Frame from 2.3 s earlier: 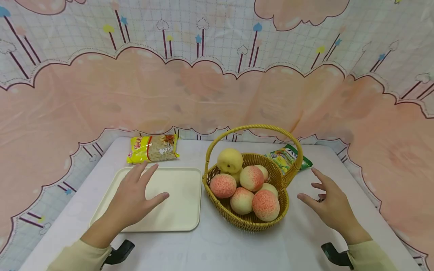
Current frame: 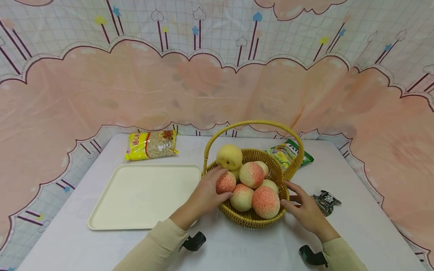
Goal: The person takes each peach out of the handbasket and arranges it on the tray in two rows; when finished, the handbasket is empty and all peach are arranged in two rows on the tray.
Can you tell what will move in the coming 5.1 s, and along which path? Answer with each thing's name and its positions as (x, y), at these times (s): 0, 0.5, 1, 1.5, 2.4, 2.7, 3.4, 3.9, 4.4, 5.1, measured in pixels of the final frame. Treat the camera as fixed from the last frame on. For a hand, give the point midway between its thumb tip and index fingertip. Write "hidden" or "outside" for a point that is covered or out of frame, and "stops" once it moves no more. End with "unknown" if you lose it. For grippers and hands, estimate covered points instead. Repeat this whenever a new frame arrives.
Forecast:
pink speckled peach: (224, 183) (225, 183) (228, 184) (229, 186) (212, 188) (194, 187) (181, 178) (187, 172) (189, 170) (191, 168)
left hand: (225, 181) (224, 182) (226, 184) (228, 184) (209, 186) (191, 187) (178, 177) (183, 170) (185, 168) (188, 165)

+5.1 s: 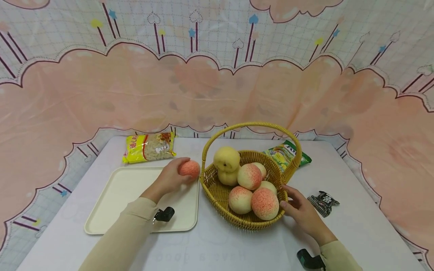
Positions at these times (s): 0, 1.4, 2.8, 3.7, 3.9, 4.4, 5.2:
left hand: (186, 167) (185, 166) (208, 190) (255, 196) (259, 198) stops

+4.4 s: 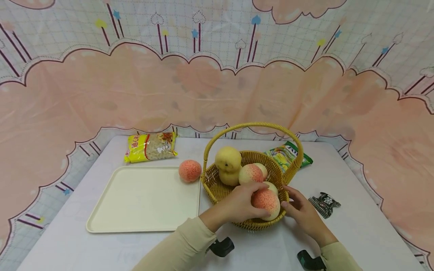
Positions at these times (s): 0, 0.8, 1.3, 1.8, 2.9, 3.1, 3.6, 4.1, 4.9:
pink and cream peach: (266, 204) (264, 203) (252, 201) (236, 196) (187, 191) (183, 192) (182, 200) (184, 207) (187, 211)
left hand: (264, 199) (262, 198) (250, 198) (231, 194) (180, 193) (177, 193) (176, 199) (177, 209) (182, 208)

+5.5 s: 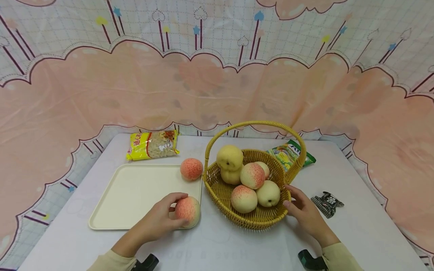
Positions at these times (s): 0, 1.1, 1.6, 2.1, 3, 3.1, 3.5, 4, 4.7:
left hand: (184, 208) (193, 195) (219, 189) (240, 183) (249, 176) (250, 175) (251, 174) (250, 176) (251, 178)

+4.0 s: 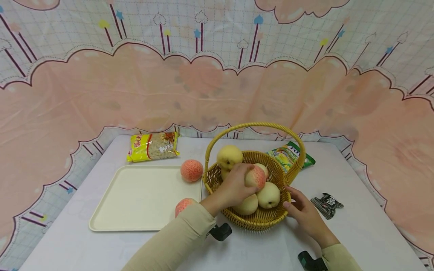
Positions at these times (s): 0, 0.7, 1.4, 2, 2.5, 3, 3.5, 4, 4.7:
pink and cream peach: (254, 178) (256, 180) (259, 184) (262, 185) (251, 189) (230, 187) (197, 181) (173, 173) (164, 170)
left hand: (250, 177) (251, 179) (254, 181) (257, 183) (247, 188) (224, 187) (192, 181) (167, 173) (160, 167)

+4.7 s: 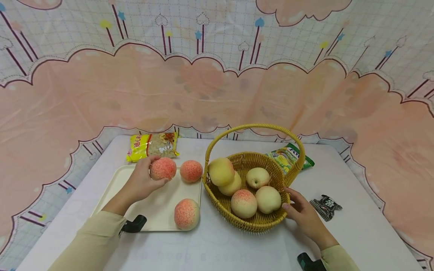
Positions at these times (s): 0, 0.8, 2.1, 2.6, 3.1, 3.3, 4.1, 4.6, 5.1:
left hand: (160, 168) (161, 169) (166, 168) (166, 166) (175, 169) (182, 178) (221, 187) (227, 179) (230, 175)

